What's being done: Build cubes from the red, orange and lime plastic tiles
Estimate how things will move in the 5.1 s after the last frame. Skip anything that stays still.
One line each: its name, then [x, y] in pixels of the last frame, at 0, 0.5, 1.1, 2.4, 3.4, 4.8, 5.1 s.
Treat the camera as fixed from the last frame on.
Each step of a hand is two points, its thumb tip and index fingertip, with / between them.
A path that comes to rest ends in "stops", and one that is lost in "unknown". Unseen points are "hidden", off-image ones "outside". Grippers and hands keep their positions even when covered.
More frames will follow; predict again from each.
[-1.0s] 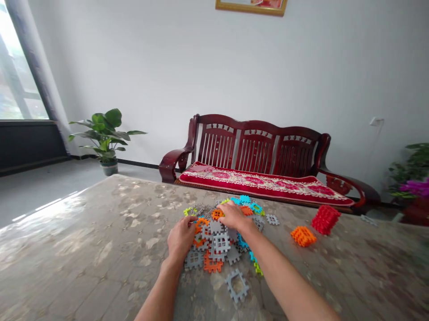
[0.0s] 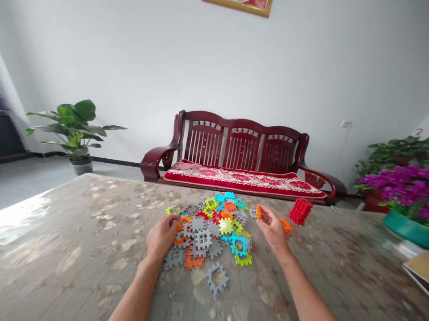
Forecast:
orange window tile: [259, 212] [285, 221] hidden [283, 223] [283, 223] hidden hidden
orange round-hole tile: [227, 215] [227, 215] [227, 215] [225, 216] [257, 233] hidden [283, 223]
right hand: [258, 219]/[258, 206] [285, 223]/[289, 218] [267, 220]/[265, 214] [233, 214]/[229, 211] [259, 240]/[257, 226] [270, 223]/[267, 216] [234, 221]/[227, 221]

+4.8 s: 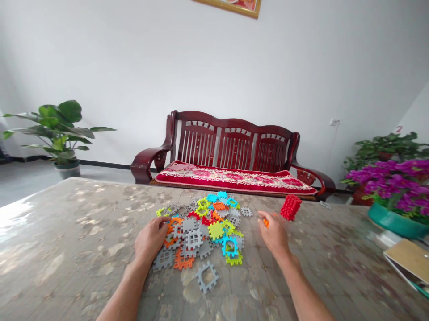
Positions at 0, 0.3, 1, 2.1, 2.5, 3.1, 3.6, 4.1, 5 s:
solid orange tile: [216, 217] [216, 217] [218, 214] [222, 212] [271, 210] [273, 217] stops
left hand: [165, 223]/[169, 220] [164, 224]/[169, 221] [164, 224]/[170, 221] [164, 224]/[170, 221] [165, 224]/[169, 221] [164, 223]/[169, 221] [165, 224]/[170, 220] [170, 222]/[174, 220] [211, 230]/[208, 216]
right hand: [261, 220]/[258, 213] [225, 220]/[218, 220] [216, 220]/[221, 215] [222, 218]/[225, 207] [267, 212]/[275, 207] [271, 217]/[278, 213] [240, 225]/[236, 220] stops

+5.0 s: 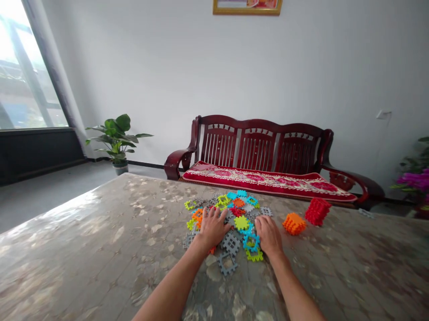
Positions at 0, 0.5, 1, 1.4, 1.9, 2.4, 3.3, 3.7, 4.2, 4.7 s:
orange round-hole tile: hidden [210, 219] [210, 219] [210, 219] [209, 217] [250, 214] [258, 219] [258, 218] [296, 214] [295, 219]
left hand: [231, 224]/[228, 211] [206, 209]/[209, 197] [183, 219]/[183, 213] stops
right hand: [257, 220]/[254, 221] [263, 219]/[259, 216] [224, 239]/[219, 229] [228, 228]/[221, 221] [215, 221]/[211, 220] [258, 212]/[254, 212] [260, 228]/[257, 219] [259, 223]/[261, 214] [299, 219]/[304, 213] [300, 219]/[303, 212]

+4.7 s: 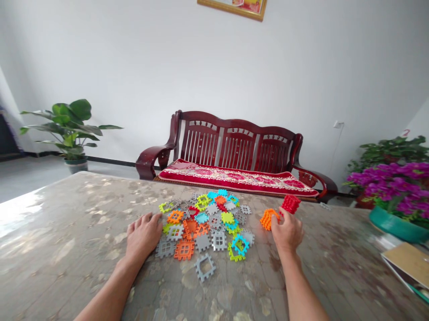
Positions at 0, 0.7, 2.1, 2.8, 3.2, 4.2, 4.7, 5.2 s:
orange window tile: [176, 217] [176, 217] [273, 211] [271, 215] stops
left hand: [158, 222]/[160, 216] [165, 223]/[164, 217] [162, 222]/[165, 216] [169, 218]/[171, 218] [177, 238]/[184, 227] [177, 222]/[181, 216] [178, 229]/[184, 223] [171, 224]/[174, 220]
right hand: [276, 216]/[278, 209] [189, 220]/[184, 212] [275, 215]/[280, 207] [225, 234]/[223, 219] [214, 247]/[211, 228] [191, 229]/[187, 219] [218, 213]/[216, 208] [221, 214]/[216, 210]

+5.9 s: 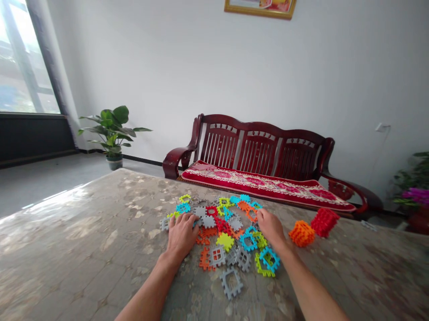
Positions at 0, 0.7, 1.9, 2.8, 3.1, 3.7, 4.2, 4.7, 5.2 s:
orange square frame tile: [252, 215] [272, 236] [308, 222] [306, 229] stops
solid lime tile: [225, 241] [225, 241] [225, 241] [225, 241] [227, 241] [228, 234] [200, 216] [195, 214] [195, 214]
left hand: [195, 224]/[199, 221] [196, 224]/[198, 220] [196, 224]/[197, 220] [199, 223]/[200, 219] [222, 244]/[225, 235] [217, 257]/[230, 243] [203, 221]/[207, 219] [232, 263]/[236, 248] [229, 250]/[235, 247]
right hand: [260, 213]/[256, 218] [274, 242]/[270, 227] [304, 224]/[315, 222] [264, 228]/[265, 220] [254, 243]/[254, 226] [252, 244]/[249, 235] [257, 239]/[253, 234] [244, 253]/[241, 234] [241, 249]/[236, 240]

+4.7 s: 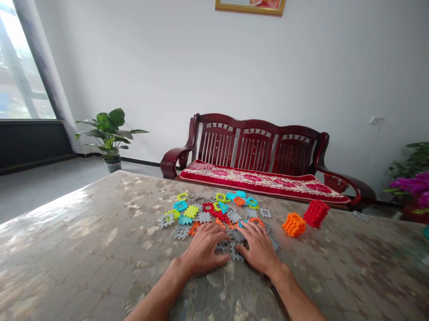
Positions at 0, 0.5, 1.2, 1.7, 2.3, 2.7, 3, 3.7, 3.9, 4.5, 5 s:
solid grey tile: [225, 237] [225, 237] [225, 237] [225, 237] [225, 237] [227, 237] [230, 234] [232, 233] [232, 231] [237, 224] [231, 235]
orange triangular tile: [221, 224] [221, 224] [221, 224] [221, 224] [221, 224] [221, 224] [222, 226] [223, 236] [222, 237] [218, 222] [222, 226]
left hand: [226, 254]/[230, 241] [224, 243]/[229, 240] [214, 234]/[221, 233] [213, 233]/[217, 234] [213, 231]/[219, 221] [214, 232]/[219, 227] [214, 227]/[217, 215] [219, 229]/[222, 230] [220, 231]/[219, 236] [213, 222]/[217, 217] [181, 211]/[178, 201]
right hand: [238, 245]/[236, 228] [236, 241]/[231, 234] [236, 245]/[225, 240] [233, 244]/[227, 241] [234, 246]/[226, 224] [232, 245]/[227, 225] [237, 244]/[230, 218] [235, 237]/[229, 225] [234, 236]/[228, 230] [243, 228]/[239, 219] [259, 225]/[258, 219]

